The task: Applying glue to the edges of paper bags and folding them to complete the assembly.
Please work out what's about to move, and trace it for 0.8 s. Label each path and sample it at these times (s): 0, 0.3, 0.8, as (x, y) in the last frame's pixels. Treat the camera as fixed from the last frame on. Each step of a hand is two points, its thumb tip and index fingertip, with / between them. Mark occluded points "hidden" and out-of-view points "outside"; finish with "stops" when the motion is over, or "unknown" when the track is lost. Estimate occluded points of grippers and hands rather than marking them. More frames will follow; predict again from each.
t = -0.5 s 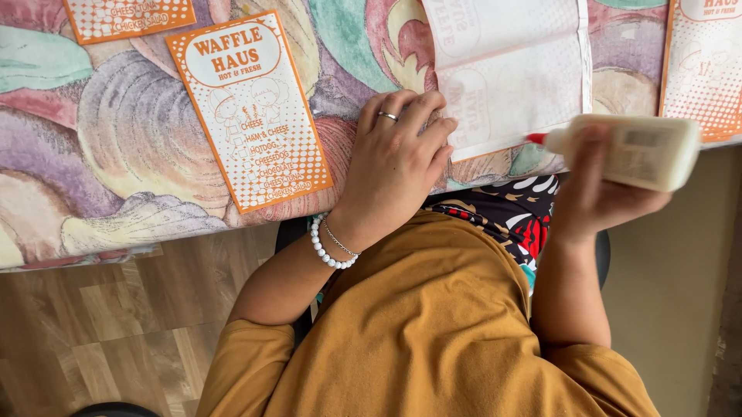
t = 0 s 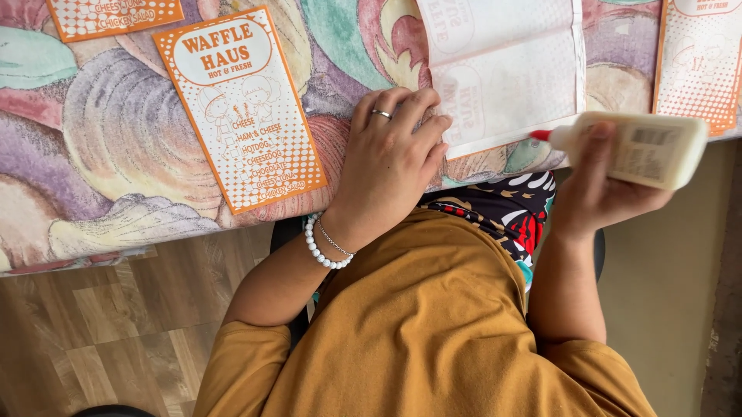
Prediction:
white glue bottle with red tip: (633, 148) (663, 144) (676, 142)
right hand: (612, 125)/(665, 132) (637, 119)/(695, 131) (655, 118)/(707, 129)

